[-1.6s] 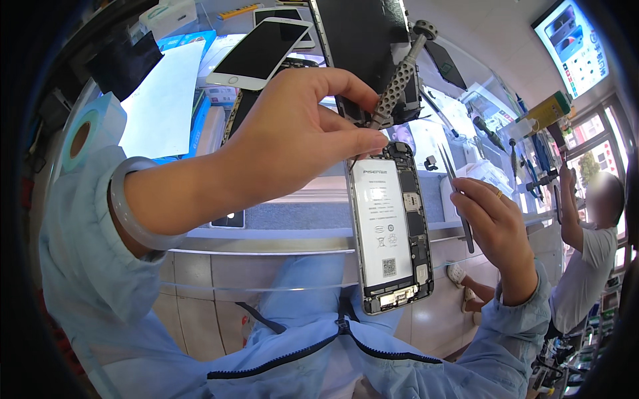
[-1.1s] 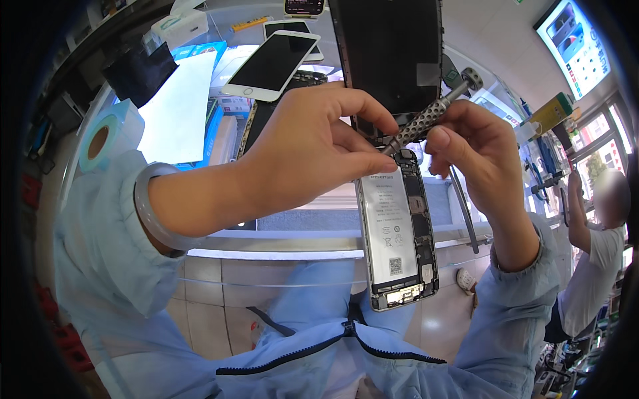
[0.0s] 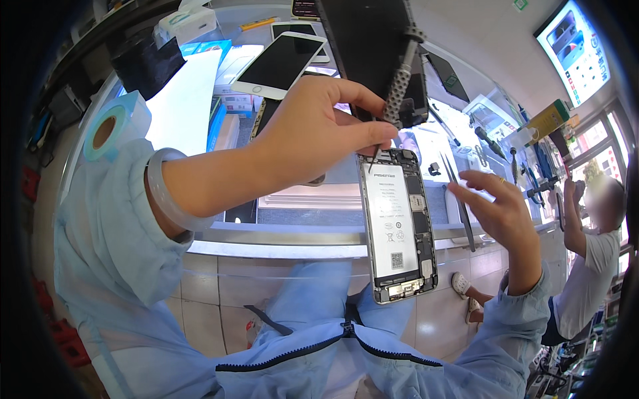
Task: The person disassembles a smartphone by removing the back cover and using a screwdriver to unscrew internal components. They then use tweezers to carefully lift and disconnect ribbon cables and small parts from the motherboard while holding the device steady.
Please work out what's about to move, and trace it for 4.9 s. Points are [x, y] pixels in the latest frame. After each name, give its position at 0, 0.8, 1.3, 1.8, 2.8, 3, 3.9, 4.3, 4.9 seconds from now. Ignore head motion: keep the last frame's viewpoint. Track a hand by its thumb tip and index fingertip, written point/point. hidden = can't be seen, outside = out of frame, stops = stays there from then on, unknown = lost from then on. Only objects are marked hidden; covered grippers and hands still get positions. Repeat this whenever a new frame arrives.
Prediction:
metal tweezers: [460, 201] [452, 208] [445, 204] [448, 203] [443, 204] [442, 204] [429, 212] [427, 212] [471, 204]
right hand: [469, 198]/[458, 187] [436, 204]/[441, 198] [432, 203]/[434, 198] [431, 200]/[434, 195] [430, 195]/[424, 182] [428, 197]/[423, 183] [425, 215]/[417, 194] [425, 214]/[417, 193] [467, 198]/[463, 186]

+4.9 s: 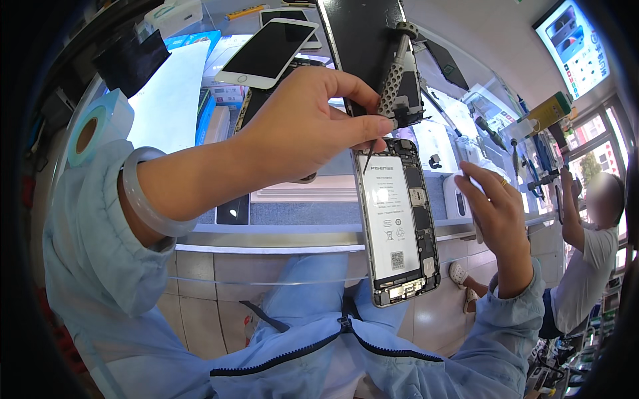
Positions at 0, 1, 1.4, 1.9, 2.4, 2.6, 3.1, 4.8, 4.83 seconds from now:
silver precision screwdriver: [391, 88] [392, 77] [469, 99] [465, 98] [467, 108] [464, 108] [463, 108] [468, 114] [468, 114]
left hand: [384, 127]/[380, 116] [388, 118]/[386, 100] [391, 113]/[378, 96] [392, 115]/[376, 101] [400, 118]/[374, 105] [396, 114]/[377, 98] [402, 116]/[380, 100] [395, 120]/[376, 102] [394, 120]/[375, 101]
right hand: [468, 192]/[465, 181] [376, 130]/[397, 78] [435, 126]/[434, 105] [448, 108]/[445, 99] [441, 107]/[441, 109] [436, 107]/[436, 110] [433, 109]/[435, 113] [431, 118]/[435, 116] [430, 118]/[435, 116]

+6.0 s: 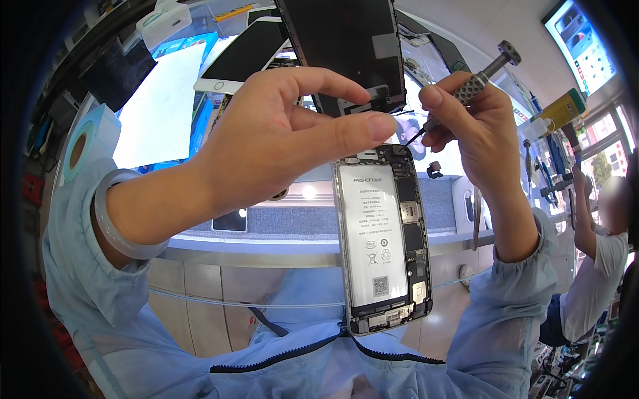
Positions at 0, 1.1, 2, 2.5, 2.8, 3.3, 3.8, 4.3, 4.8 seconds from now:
silver precision screwdriver: [462, 95] [452, 96] [457, 101] [458, 104] [458, 105] [458, 105] [449, 98] [438, 95] [443, 90]
right hand: [420, 92]/[427, 106] [403, 93]/[417, 110] [401, 102]/[421, 115] [402, 108]/[422, 116] [401, 109]/[422, 117] [400, 113]/[418, 115] [400, 109]/[434, 37] [403, 111]/[494, 21] [410, 105]/[470, 16]

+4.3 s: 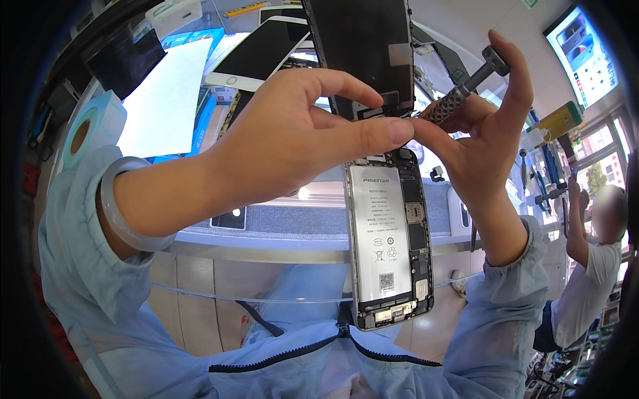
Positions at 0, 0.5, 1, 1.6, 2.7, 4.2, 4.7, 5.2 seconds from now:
silver precision screwdriver: [447, 104] [453, 99] [450, 97] [453, 102] [459, 106] [454, 109] [456, 114] [463, 117]
left hand: [384, 135]/[376, 110] [380, 136]/[370, 110] [378, 139]/[361, 116] [379, 135]/[362, 111] [390, 139]/[377, 112] [380, 136]/[367, 109] stops
right hand: [413, 116]/[504, 38] [420, 111]/[482, 32] [441, 108]/[483, 39] [424, 115]/[489, 34] [421, 119]/[499, 43] [421, 121]/[497, 50] [425, 124]/[506, 58] [429, 126]/[514, 63]

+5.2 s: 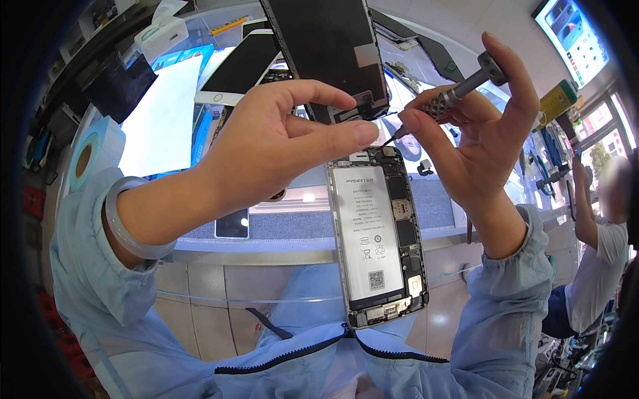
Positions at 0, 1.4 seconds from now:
silver precision screwdriver: [439, 105] [432, 92]
right hand: [408, 119]/[483, 42] [407, 99]/[460, 30]

